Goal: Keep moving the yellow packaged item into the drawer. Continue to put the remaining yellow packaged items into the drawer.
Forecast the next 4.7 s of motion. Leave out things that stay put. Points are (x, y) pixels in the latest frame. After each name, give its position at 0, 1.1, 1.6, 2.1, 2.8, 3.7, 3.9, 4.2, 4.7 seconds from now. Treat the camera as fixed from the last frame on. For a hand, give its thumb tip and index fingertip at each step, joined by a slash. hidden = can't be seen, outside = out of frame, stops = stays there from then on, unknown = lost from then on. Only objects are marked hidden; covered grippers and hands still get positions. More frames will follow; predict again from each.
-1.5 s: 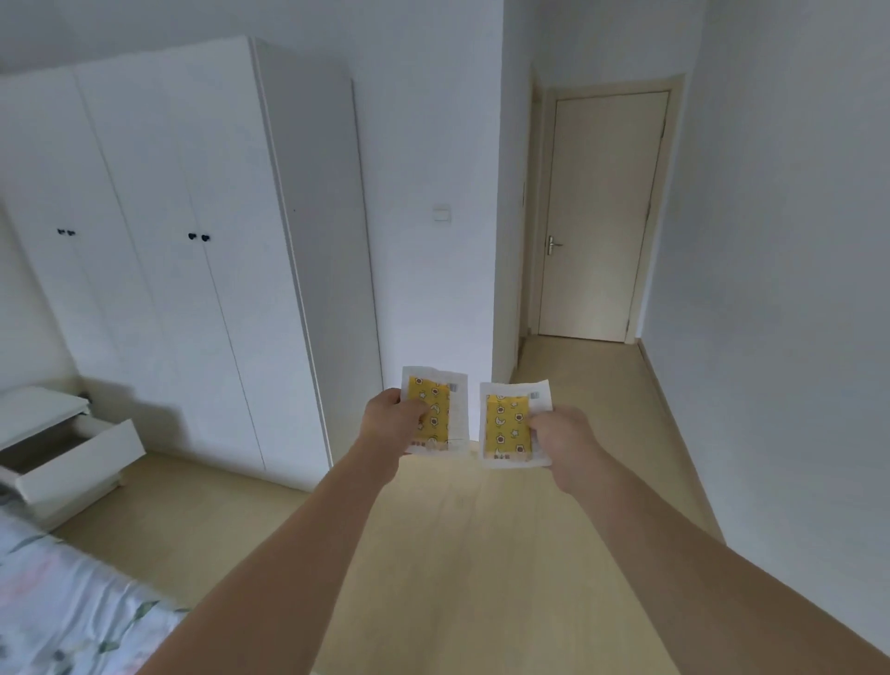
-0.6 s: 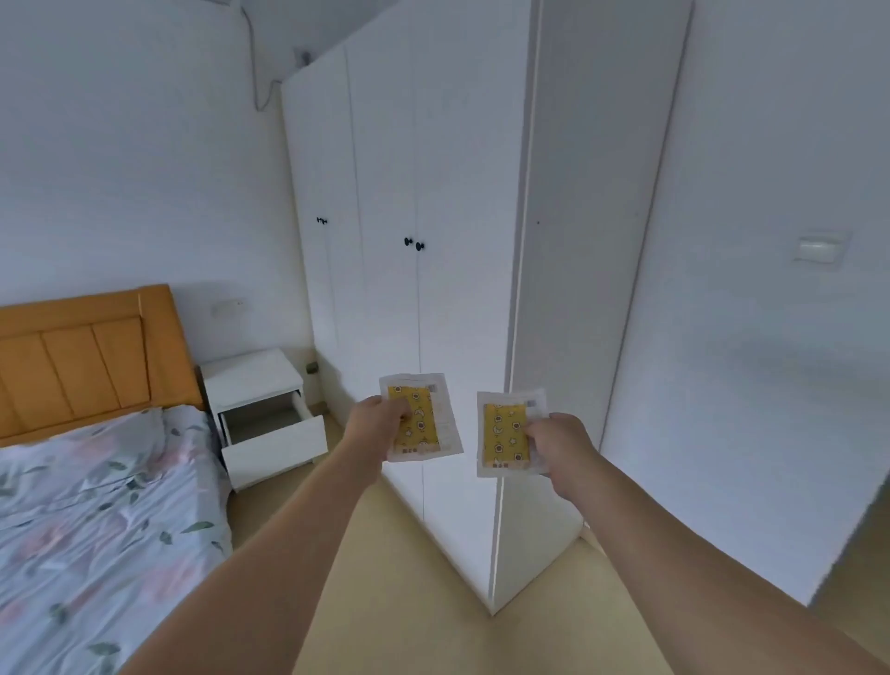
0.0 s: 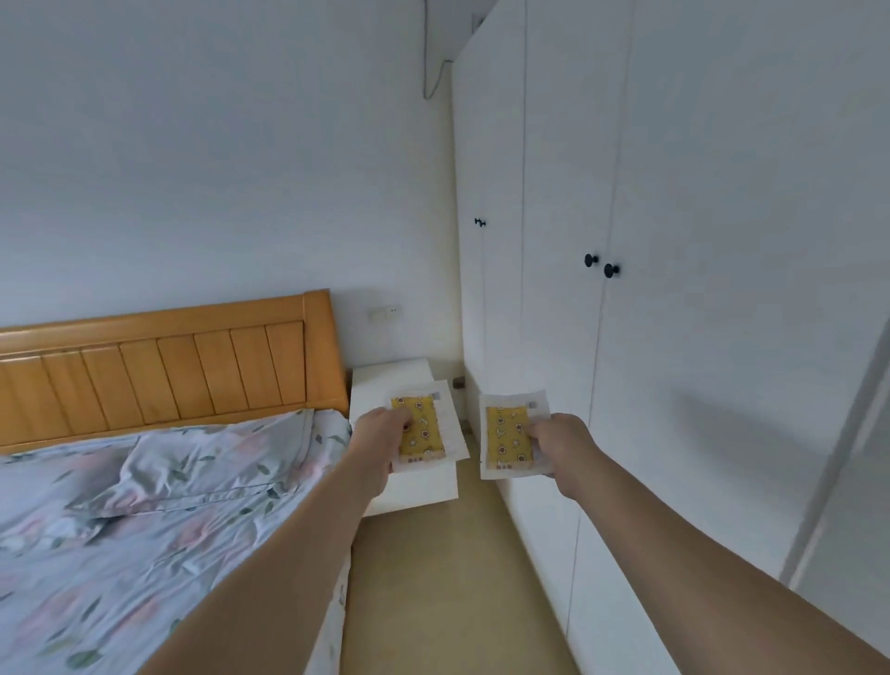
yellow patterned packet: (421, 427) (372, 335) (394, 439) (408, 464) (407, 468) (403, 450) stops
yellow patterned packet: (510, 436) (410, 353) (420, 445) (425, 468) (424, 468) (413, 427) (413, 427) (413, 427) hidden
left hand: (410, 418)/(412, 417) (370, 348)/(372, 348) (388, 446)/(389, 444) (403, 470)/(402, 470) (403, 473)/(399, 475) (375, 354)/(370, 344) (356, 306)/(350, 296) (339, 294)/(330, 284) (265, 316)/(245, 307)
right hand: (534, 430)/(523, 424) (419, 354)/(414, 355) (426, 439)/(426, 433) (428, 461)/(429, 461) (427, 460)/(427, 465) (398, 358)/(399, 349) (382, 312)/(382, 302) (366, 303)/(365, 290) (303, 319)/(292, 303)

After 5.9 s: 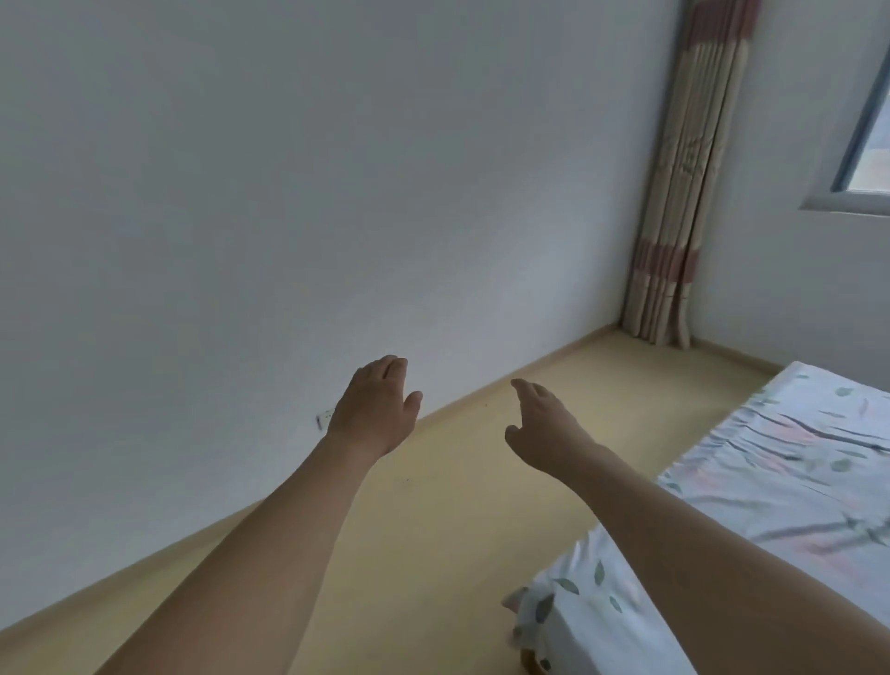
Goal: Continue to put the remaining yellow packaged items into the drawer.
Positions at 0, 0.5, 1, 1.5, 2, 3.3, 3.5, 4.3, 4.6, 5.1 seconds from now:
left hand: (415, 387)/(401, 356) (373, 283)/(365, 267) (434, 245)/(432, 232) (520, 215)/(523, 205) (596, 190)/(600, 182) (802, 165)/(813, 156) (845, 172)/(859, 163) outside outside outside
right hand: (519, 427)/(516, 380) (440, 302)/(443, 282) (474, 260)/(479, 247) (546, 230)/(551, 224) (617, 202)/(623, 196) (821, 182)/(840, 177) (856, 190)/(877, 185) outside outside outside

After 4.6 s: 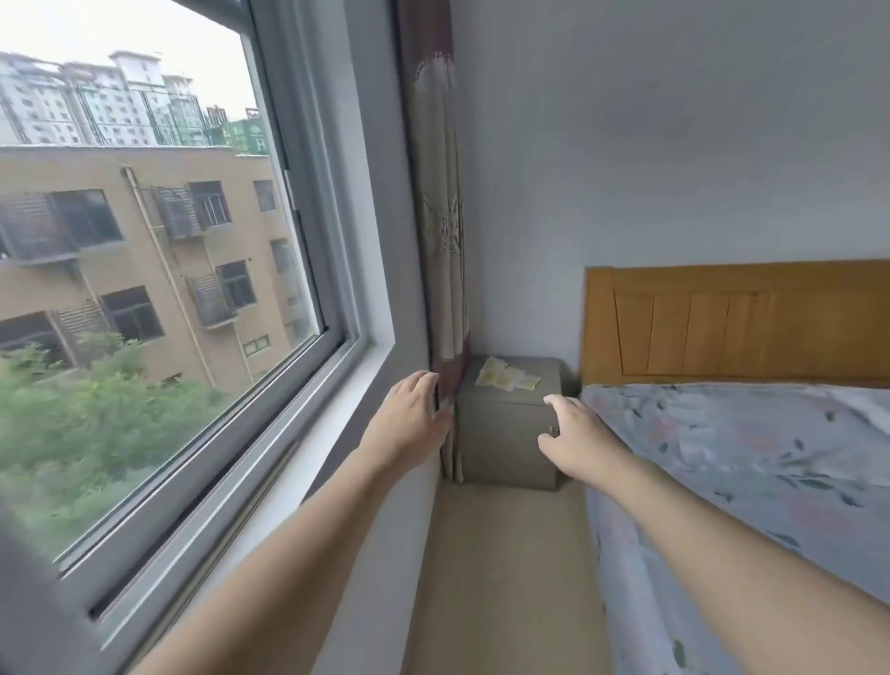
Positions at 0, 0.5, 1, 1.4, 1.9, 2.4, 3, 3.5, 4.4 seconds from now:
yellow patterned packet: hidden hidden (489, 379) (489, 379) (489, 379) (483, 382) (483, 382) (483, 381) (535, 275)
yellow patterned packet: hidden hidden hidden (499, 370) (499, 370) (499, 370) (496, 368) (496, 366) (557, 275)
left hand: (445, 399)/(435, 378) (458, 313)/(452, 308) (479, 301)/(473, 295) (482, 320)/(474, 321) (495, 372)/(479, 375) (488, 377)/(476, 381) (488, 377)/(476, 381) (488, 376)/(477, 381) (527, 274)/(525, 275)
right hand: (546, 433)/(545, 397) (505, 331)/(510, 315) (516, 301)/(524, 291) (518, 314)/(518, 315) (502, 369)/(510, 370) (501, 371)/(506, 373) (506, 368)/(507, 371) (499, 369)/(497, 369) (566, 272)/(564, 274)

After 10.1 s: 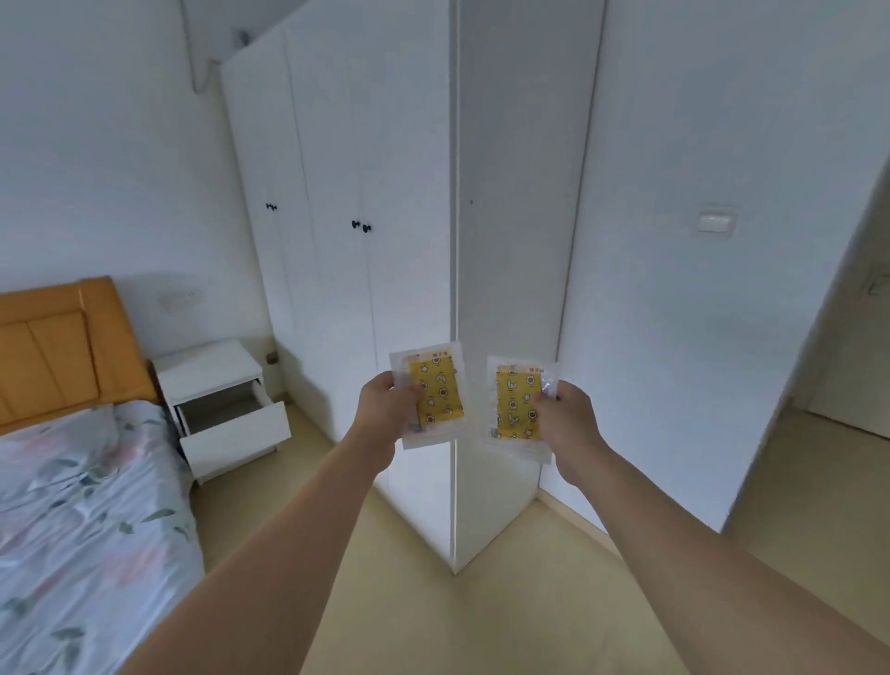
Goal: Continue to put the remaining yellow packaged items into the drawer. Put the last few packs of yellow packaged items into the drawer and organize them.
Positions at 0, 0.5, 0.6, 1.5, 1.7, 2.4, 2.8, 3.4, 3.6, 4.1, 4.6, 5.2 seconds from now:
yellow patterned packet: (434, 391) (322, 294) (307, 291) (180, 284) (174, 297) (209, 412) (211, 421) stops
yellow patterned packet: (519, 405) (364, 285) (347, 281) (214, 275) (203, 287) (225, 408) stops
left hand: (416, 395)/(422, 382) (312, 314)/(315, 308) (296, 313)/(297, 307) (170, 308)/(170, 306) (168, 320)/(170, 319) (205, 425)/(207, 422) (207, 430)/(209, 432) (206, 432)/(210, 433) (205, 434)/(208, 438) (204, 430)/(205, 434) (163, 317)/(155, 315) (90, 284)/(66, 276)
right hand: (544, 399)/(532, 407) (388, 301)/(379, 303) (369, 298)/(359, 299) (230, 297)/(228, 298) (224, 313)/(219, 311) (235, 420)/(230, 420) (234, 426)/(229, 427) (236, 426)/(232, 428) (235, 433)/(232, 434) (232, 420)/(228, 421) (191, 318)/(187, 315) (122, 289)/(109, 286)

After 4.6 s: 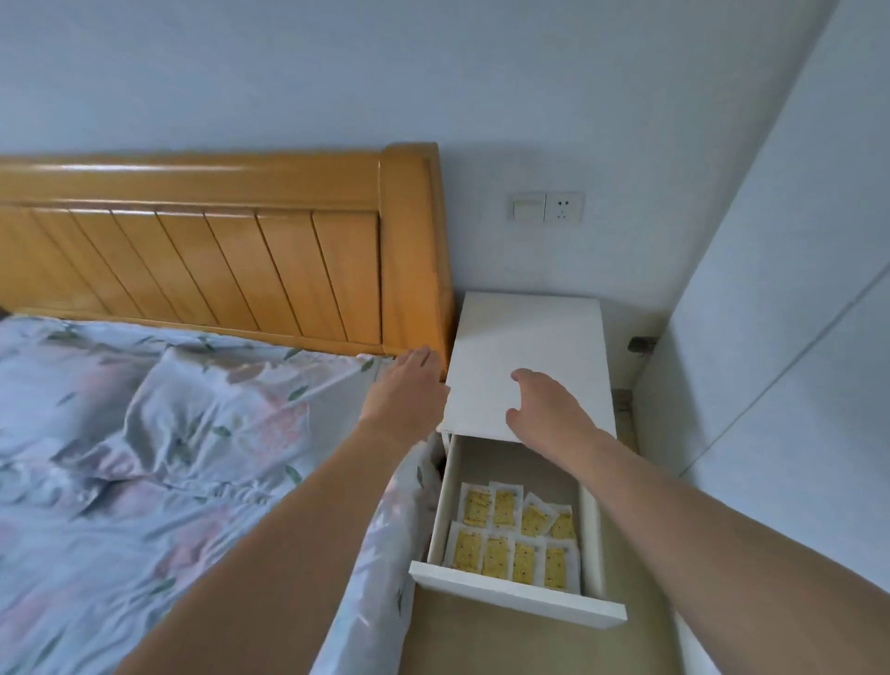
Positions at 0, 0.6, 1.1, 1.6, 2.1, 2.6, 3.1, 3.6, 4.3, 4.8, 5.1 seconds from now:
left hand: (447, 377)/(438, 348) (77, 437)/(14, 358) unknown
right hand: (512, 408)/(511, 375) (248, 431)/(240, 366) unknown

